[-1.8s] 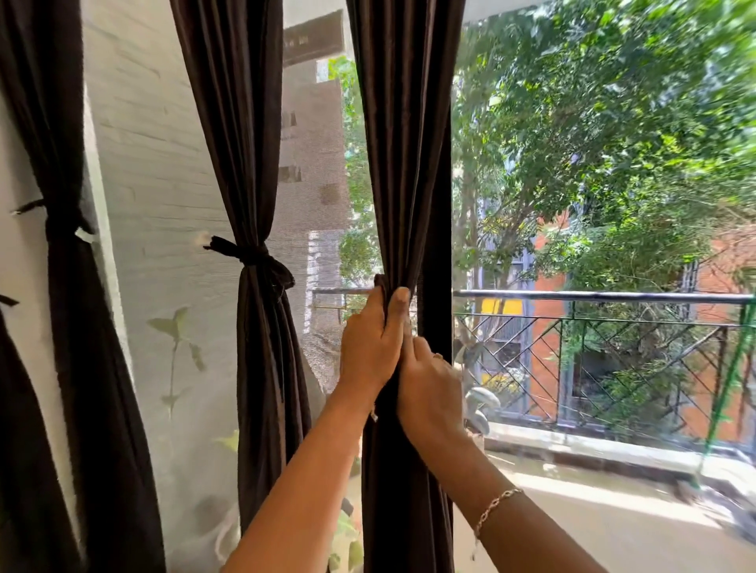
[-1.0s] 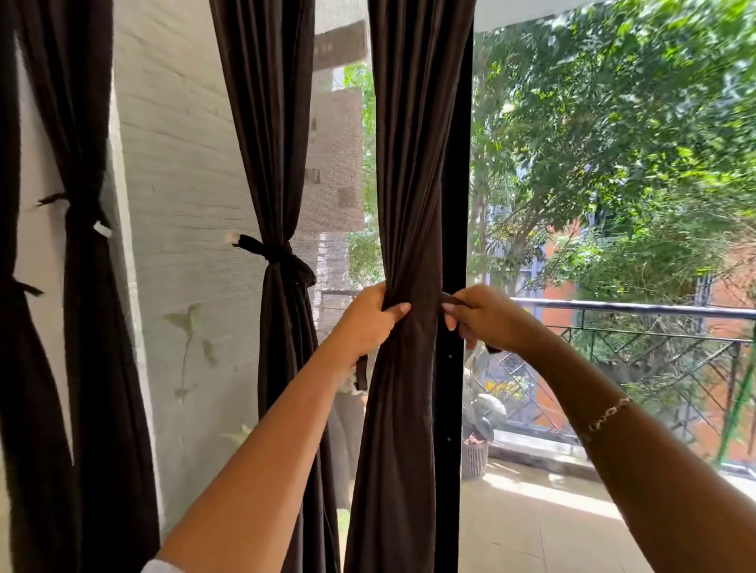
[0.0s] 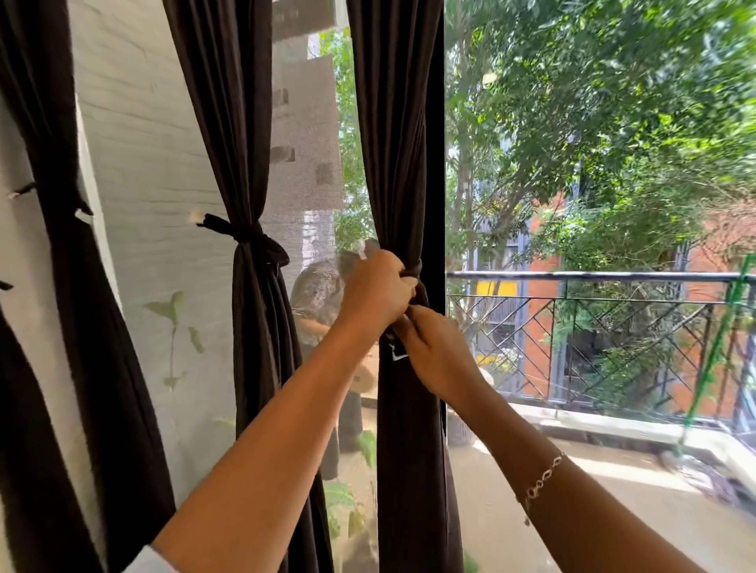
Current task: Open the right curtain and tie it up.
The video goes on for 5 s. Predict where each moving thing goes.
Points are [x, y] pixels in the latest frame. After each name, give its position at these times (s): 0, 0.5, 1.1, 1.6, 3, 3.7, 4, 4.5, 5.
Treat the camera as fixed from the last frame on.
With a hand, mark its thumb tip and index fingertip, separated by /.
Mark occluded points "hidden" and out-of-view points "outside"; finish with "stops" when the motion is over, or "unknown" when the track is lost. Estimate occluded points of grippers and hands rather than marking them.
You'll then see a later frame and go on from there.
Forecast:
dark brown curtain: [404, 248] [400, 252] [394, 244] [393, 260] [412, 280] [420, 270] [428, 229] [418, 41] outside
left hand: [411, 275]/[403, 289] [399, 297]/[410, 299] [390, 293]/[377, 265] [395, 277]/[390, 264] [385, 279]/[389, 278] [398, 253]/[372, 225] [425, 153]/[375, 104] outside outside
right hand: [394, 314]/[391, 335] [397, 273]/[397, 270] [363, 247]/[389, 220] [385, 208]/[392, 221] [450, 285]/[455, 292] [434, 268]/[437, 223] [435, 154]/[442, 85] outside outside

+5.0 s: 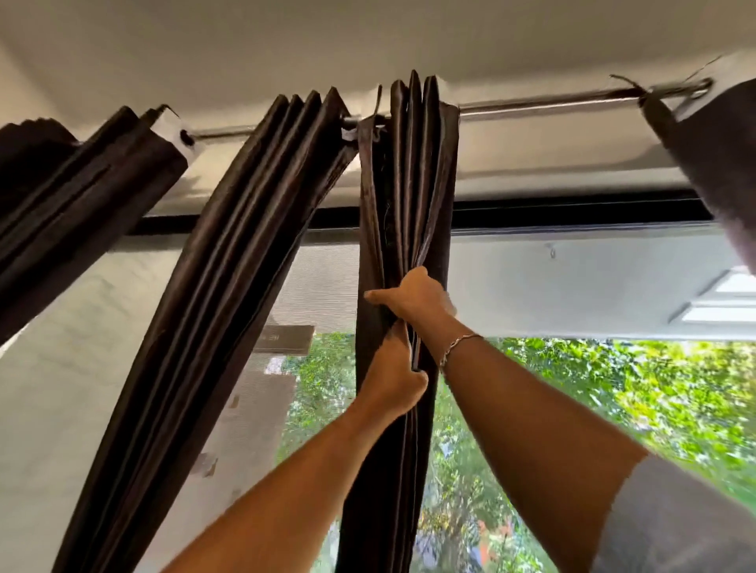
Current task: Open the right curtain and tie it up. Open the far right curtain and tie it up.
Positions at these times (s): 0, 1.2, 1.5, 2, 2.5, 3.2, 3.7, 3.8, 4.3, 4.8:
dark brown curtain: [404, 325] [634, 370] outside hidden hidden hidden hidden hidden hidden hidden
dark brown curtain: [718, 160] [718, 160] [718, 160] [718, 160] [718, 160] [718, 160] [718, 160] [718, 160] [718, 160] outside
left hand: [425, 369]/[410, 313] [700, 410]/[679, 330] [751, 550]/[715, 448] unknown
right hand: [366, 293]/[414, 280] [625, 313]/[631, 305] [667, 410]/[680, 420] unknown

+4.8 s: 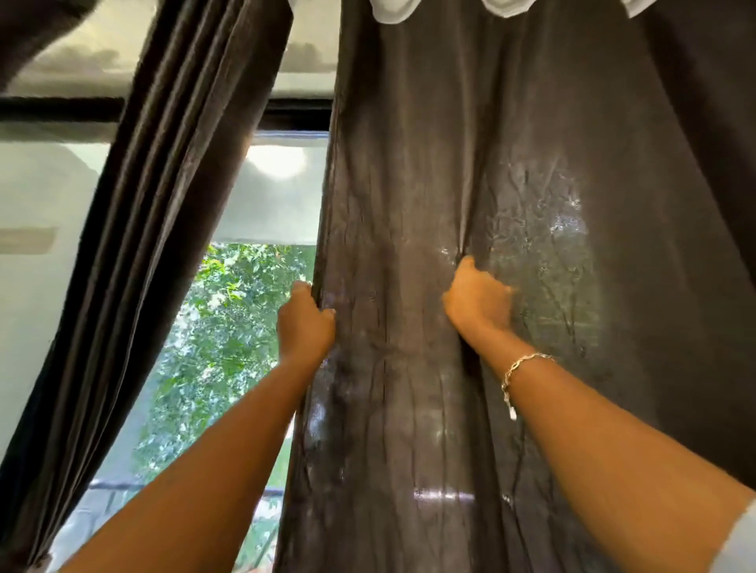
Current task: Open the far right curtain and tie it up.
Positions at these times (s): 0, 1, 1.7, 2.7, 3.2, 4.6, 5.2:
dark brown curtain: [508, 295] [489, 297] [497, 267] [484, 288] [492, 285] [456, 328] [339, 326]
left hand: [330, 306]/[316, 296] [300, 297]/[295, 284] [346, 280]/[323, 267] [357, 296]/[332, 270] [367, 303]/[341, 279] [359, 322]/[335, 296] [317, 314]/[293, 280]
right hand: [457, 286]/[471, 264] [408, 242]/[429, 219] [414, 242]/[415, 235] [472, 251]/[543, 201] [515, 252]/[512, 246] [518, 247]/[523, 250] [321, 198]/[326, 191]

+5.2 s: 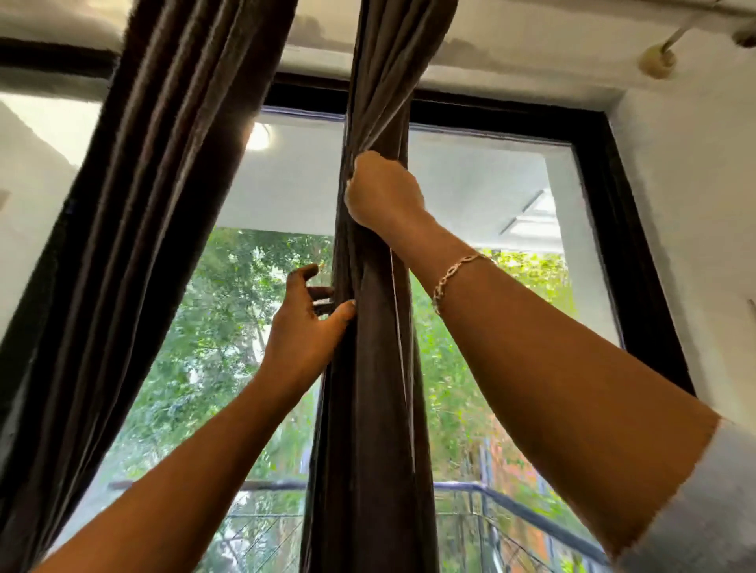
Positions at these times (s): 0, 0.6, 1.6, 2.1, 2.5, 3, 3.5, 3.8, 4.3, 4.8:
dark brown curtain: [372, 313] [451, 364] [414, 485] [435, 541] outside outside outside outside outside outside
left hand: [353, 300]/[324, 263] [493, 384]/[454, 364] outside/[472, 551] outside outside outside outside outside outside outside
right hand: [359, 179]/[360, 172] [506, 332]/[507, 311] [468, 492]/[468, 530] [493, 526]/[506, 547] [477, 526]/outside outside outside outside outside outside

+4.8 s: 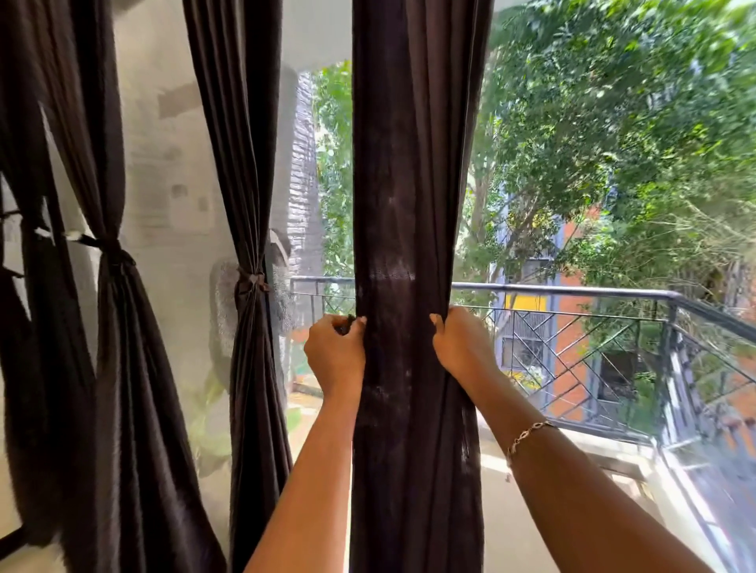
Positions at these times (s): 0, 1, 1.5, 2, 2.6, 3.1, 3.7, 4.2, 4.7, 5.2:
dark brown curtain: [408, 289] [401, 288] [390, 281] [372, 295] [366, 298] [386, 321] [393, 323] [391, 326] [389, 309] [397, 313]
left hand: [359, 314]/[354, 325] [366, 324]/[366, 325] [349, 316]/[352, 313] [378, 314]/[377, 316] [355, 313]/[355, 307] [378, 287]/[403, 333] [406, 319]/[391, 319] [393, 312]/[404, 311] [382, 313]/[381, 299] [398, 326]/[399, 326]
right hand: [435, 312]/[440, 321] [429, 320]/[454, 291] [406, 317]/[410, 303] [361, 376]/[362, 330] [405, 319]/[407, 343] [377, 337]/[373, 343] [386, 341]/[384, 360] [394, 335]/[397, 337] [388, 280]/[394, 288] [403, 287]/[398, 296]

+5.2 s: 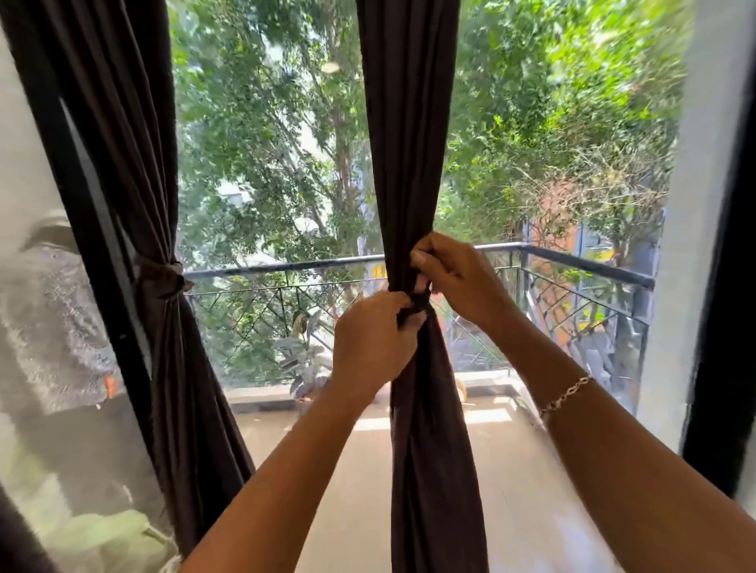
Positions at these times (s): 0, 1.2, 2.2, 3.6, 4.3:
dark brown curtain: [411, 289] [436, 291] outside outside outside
left hand: [417, 305]/[411, 307] [408, 291]/[410, 295] outside outside outside
right hand: [414, 254]/[415, 266] [499, 280]/[506, 291] outside outside outside

